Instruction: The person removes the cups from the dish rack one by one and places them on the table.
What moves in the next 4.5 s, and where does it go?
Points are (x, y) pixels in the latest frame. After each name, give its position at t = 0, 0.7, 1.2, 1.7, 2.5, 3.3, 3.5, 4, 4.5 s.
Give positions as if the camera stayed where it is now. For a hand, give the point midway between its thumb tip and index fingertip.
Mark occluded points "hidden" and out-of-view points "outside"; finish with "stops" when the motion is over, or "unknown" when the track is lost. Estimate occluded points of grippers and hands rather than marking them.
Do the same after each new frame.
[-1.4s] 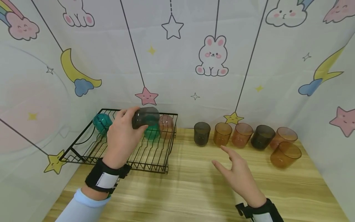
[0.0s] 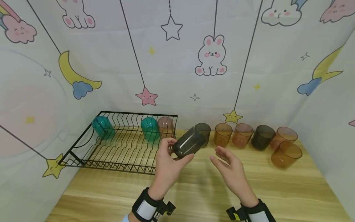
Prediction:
dark gray translucent cup: (189, 142) (197, 149) (198, 151) (199, 152) (202, 155) (204, 155) (211, 153) (244, 144) (262, 150)
left hand: (182, 147) (190, 152) (192, 151) (195, 154) (199, 158) (202, 158) (200, 157) (196, 155) (196, 156)
right hand: (210, 151) (208, 149) (208, 148) (207, 147) (202, 150) (206, 151) (212, 148) (244, 144) (260, 148)

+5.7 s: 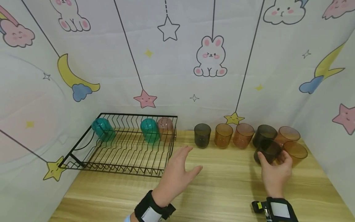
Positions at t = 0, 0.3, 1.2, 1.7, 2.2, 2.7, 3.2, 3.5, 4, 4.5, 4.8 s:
teal translucent cup: (150, 131) (150, 131) (150, 131) (150, 131) (150, 131) (149, 131) (144, 129) (143, 121) (162, 121) (181, 134) (189, 139)
left hand: (193, 154) (174, 137) (150, 118) (155, 123) (152, 126) (147, 127) (142, 126) (142, 118) (159, 122) (177, 136) (183, 142)
right hand: (266, 150) (270, 146) (209, 151) (199, 162) (197, 164) (197, 165) (199, 161) (204, 152) (210, 148) stops

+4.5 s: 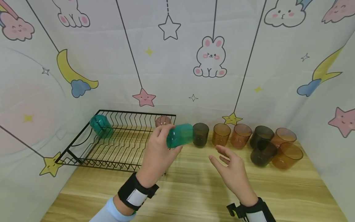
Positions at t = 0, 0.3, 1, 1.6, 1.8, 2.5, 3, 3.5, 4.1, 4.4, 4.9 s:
teal translucent cup: (180, 135) (187, 140) (197, 146) (197, 148) (198, 149) (198, 153) (200, 154) (201, 155) (225, 151) (236, 150) (241, 151)
left hand: (175, 136) (181, 143) (189, 151) (192, 150) (192, 151) (195, 154) (197, 156) (198, 157) (195, 158) stops
right hand: (209, 150) (210, 149) (208, 148) (208, 147) (208, 146) (203, 148) (201, 151) (202, 153) (224, 149) (235, 148) (240, 149)

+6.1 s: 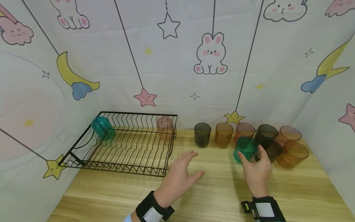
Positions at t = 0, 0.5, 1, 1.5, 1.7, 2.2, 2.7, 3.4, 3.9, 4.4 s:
pink translucent cup: (165, 128) (165, 128) (165, 128) (165, 128) (165, 128) (165, 128) (162, 131) (156, 126) (169, 126) (188, 139)
left hand: (197, 161) (172, 132) (159, 120) (163, 121) (165, 123) (167, 127) (161, 127) (152, 122) (164, 124) (181, 139)
right hand: (245, 147) (238, 143) (200, 160) (195, 165) (195, 167) (193, 168) (195, 167) (201, 161) (207, 155) (209, 154)

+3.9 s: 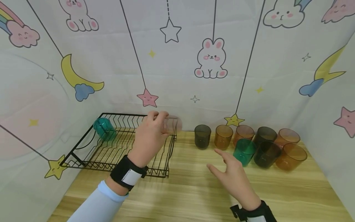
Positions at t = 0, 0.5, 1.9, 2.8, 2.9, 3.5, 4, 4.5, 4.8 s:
pink translucent cup: (170, 125) (189, 138) (199, 151) (202, 154) (202, 154) (204, 157) (204, 158) (215, 152) (221, 150)
left hand: (165, 125) (182, 139) (194, 154) (198, 158) (198, 158) (200, 159) (199, 160) (196, 160) (196, 160)
right hand: (207, 156) (209, 155) (209, 152) (208, 152) (207, 152) (204, 154) (205, 155) (214, 149) (219, 148)

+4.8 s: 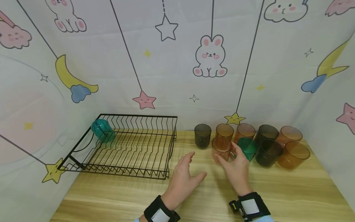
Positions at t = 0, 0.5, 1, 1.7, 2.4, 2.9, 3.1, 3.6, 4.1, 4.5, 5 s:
teal translucent cup: (103, 131) (103, 131) (103, 131) (103, 131) (103, 131) (103, 131) (108, 130) (107, 132) (107, 137) (105, 138) (118, 134)
left hand: (196, 160) (197, 161) (194, 159) (141, 121) (111, 119) (108, 123) (108, 124) (105, 126) (104, 130) (103, 130) (115, 124)
right hand: (219, 148) (222, 148) (225, 148) (224, 149) (210, 167) (206, 171) (207, 171) (206, 171) (207, 169) (209, 164) (210, 161)

